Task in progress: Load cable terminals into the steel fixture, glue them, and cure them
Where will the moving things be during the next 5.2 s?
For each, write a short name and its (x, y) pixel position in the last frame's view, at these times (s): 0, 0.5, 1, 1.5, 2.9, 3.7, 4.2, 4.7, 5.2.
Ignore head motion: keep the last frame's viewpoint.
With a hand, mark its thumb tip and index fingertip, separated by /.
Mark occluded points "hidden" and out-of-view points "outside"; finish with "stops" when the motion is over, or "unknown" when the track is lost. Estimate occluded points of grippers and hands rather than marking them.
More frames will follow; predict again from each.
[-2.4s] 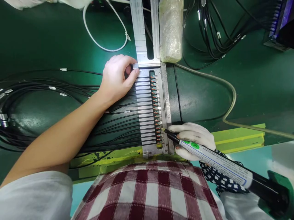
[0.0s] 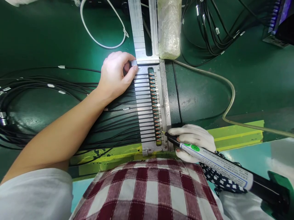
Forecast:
glue syringe with white label: (221, 166) (219, 164) (220, 171) (220, 170) (225, 179) (221, 179) (220, 178) (226, 187) (220, 183)
right hand: (174, 148)/(176, 143) (173, 147)/(176, 141) (174, 153)/(176, 147) (175, 152)/(177, 146) (177, 160)/(179, 151) (176, 161)/(177, 152) (174, 159)/(176, 151) (179, 165)/(179, 157) (176, 163)/(177, 156)

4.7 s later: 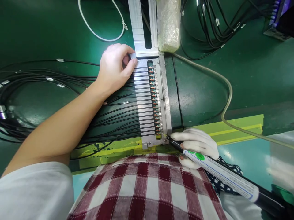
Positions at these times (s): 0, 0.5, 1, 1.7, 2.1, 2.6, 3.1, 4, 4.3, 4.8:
glue syringe with white label: (225, 174) (219, 171) (220, 174) (218, 171) (237, 116) (244, 92) outside (213, 61) (219, 50) outside
taped cardboard sleeve: (169, 20) (169, 20) (169, 20) (169, 20) (169, 20) (170, 8) (144, 86) (154, 111) (165, 107) outside
slotted steel fixture with hinged lid: (152, 101) (152, 102) (151, 102) (151, 102) (159, 112) (160, 121) stops
left hand: (142, 60)/(133, 57) (138, 62)/(133, 57) (137, 62)/(133, 57) (135, 62)/(133, 57) (136, 59)/(136, 57) (191, 9)/outside (128, 113)/(134, 81) (153, 143)/(157, 107) (176, 140)/(177, 99) (131, 66)/(126, 48)
right hand: (179, 156)/(179, 148) (176, 155)/(176, 148) (177, 156)/(177, 150) (175, 155)/(176, 147) (248, 124)/(237, 111) outside/(266, 78) unknown

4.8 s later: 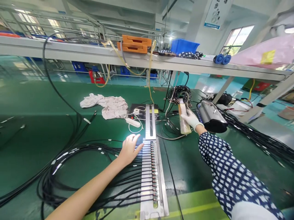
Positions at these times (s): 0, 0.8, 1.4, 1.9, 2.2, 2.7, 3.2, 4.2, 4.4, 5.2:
glue syringe with white label: (181, 102) (179, 112) stops
slotted steel fixture with hinged lid: (153, 174) (150, 169) (151, 174) (154, 175) (155, 174) (213, 175) (271, 176) (255, 131) stops
bundle of black cables: (83, 174) (83, 174) (83, 174) (83, 174) (83, 174) (100, 200) (206, 181) (214, 158) stops
silver UV curing lamp: (211, 116) (211, 116) (211, 116) (211, 116) (211, 116) (211, 116) (211, 116) (207, 117) (215, 114) (250, 142)
left hand: (142, 144)/(141, 136) (141, 146)/(140, 141) (135, 195)/(137, 201) outside/(139, 209) outside/(140, 202) (59, 187)/(70, 186) (184, 162)/(185, 173) (161, 142)/(157, 146) stops
right hand: (179, 114)/(184, 110) (153, 97)/(153, 96) (170, 203)/(167, 200) (170, 192)/(165, 188) (166, 183)/(159, 179) unknown

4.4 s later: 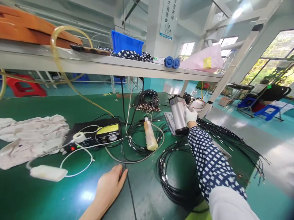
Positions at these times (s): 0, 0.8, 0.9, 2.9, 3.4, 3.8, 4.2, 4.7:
silver UV curing lamp: (180, 115) (210, 136) (210, 136) (216, 141) stops
slotted steel fixture with hinged lid: (169, 123) (169, 123) (169, 123) hidden (153, 214) outside outside outside
bundle of black cables: (140, 136) (140, 136) (140, 136) (161, 154) hidden hidden hidden hidden
left hand: (125, 169)/(120, 178) (125, 170)/(119, 178) (125, 170)/(119, 178) (111, 178)/(123, 162) unknown
right hand: (183, 108)/(185, 106) (213, 123)/(215, 123) (213, 124)/(217, 122) unknown

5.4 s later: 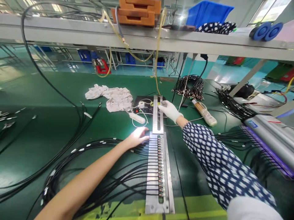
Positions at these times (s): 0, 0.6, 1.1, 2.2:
bundle of black cables: (94, 177) (94, 200) (98, 179) (98, 179)
left hand: (147, 140)/(147, 134) (129, 149)/(122, 149) (117, 145)/(115, 146) (129, 180)/(113, 187)
right hand: (158, 108)/(160, 104) (163, 148)/(162, 139) stops

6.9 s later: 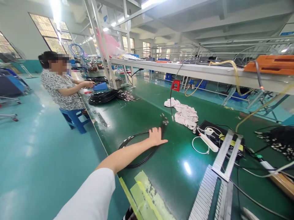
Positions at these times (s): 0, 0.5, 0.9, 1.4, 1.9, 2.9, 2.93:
bundle of black cables: (140, 149) (125, 154) (150, 160) (154, 162) (155, 168) (156, 165) (157, 165)
left hand: (164, 137)/(161, 129) (143, 148)/(147, 150) (165, 174)/(169, 173) (179, 188)/(183, 180) (199, 193)/(203, 190) (199, 181)/(200, 183) (199, 180)/(200, 183)

